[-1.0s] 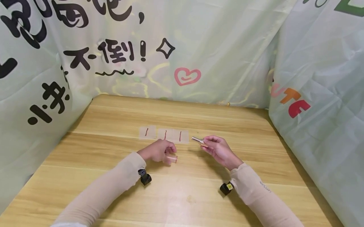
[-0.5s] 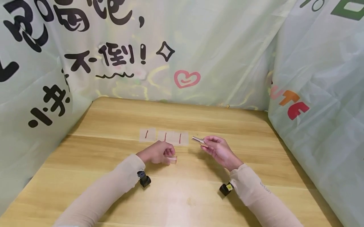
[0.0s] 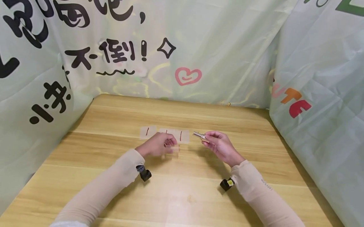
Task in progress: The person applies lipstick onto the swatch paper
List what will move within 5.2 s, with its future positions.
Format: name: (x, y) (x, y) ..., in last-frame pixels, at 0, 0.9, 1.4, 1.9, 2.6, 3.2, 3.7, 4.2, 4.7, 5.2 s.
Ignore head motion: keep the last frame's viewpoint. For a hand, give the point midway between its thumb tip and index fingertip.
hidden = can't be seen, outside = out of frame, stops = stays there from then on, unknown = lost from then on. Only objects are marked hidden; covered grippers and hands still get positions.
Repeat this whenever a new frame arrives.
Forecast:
silver lipstick tube: (202, 136) (198, 135) (196, 134) (193, 135) (191, 137) (189, 138) stops
clear lipstick cap: (173, 148) (175, 139) (177, 136) (177, 135) (179, 137) (179, 138) stops
left hand: (177, 150) (179, 141) (180, 137) (182, 137) (184, 139) stops
right hand: (208, 137) (204, 134) (202, 135) (199, 135) (195, 137) (194, 137) (193, 139) stops

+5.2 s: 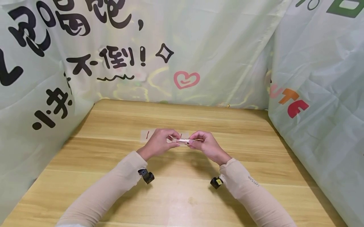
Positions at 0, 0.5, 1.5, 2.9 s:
silver lipstick tube: (188, 141) (190, 140) (205, 134) (217, 132)
clear lipstick cap: (180, 141) (181, 139) (197, 133) (211, 131)
left hand: (183, 143) (179, 139) (156, 138) (142, 153)
right hand: (192, 142) (195, 140) (208, 134) (221, 132)

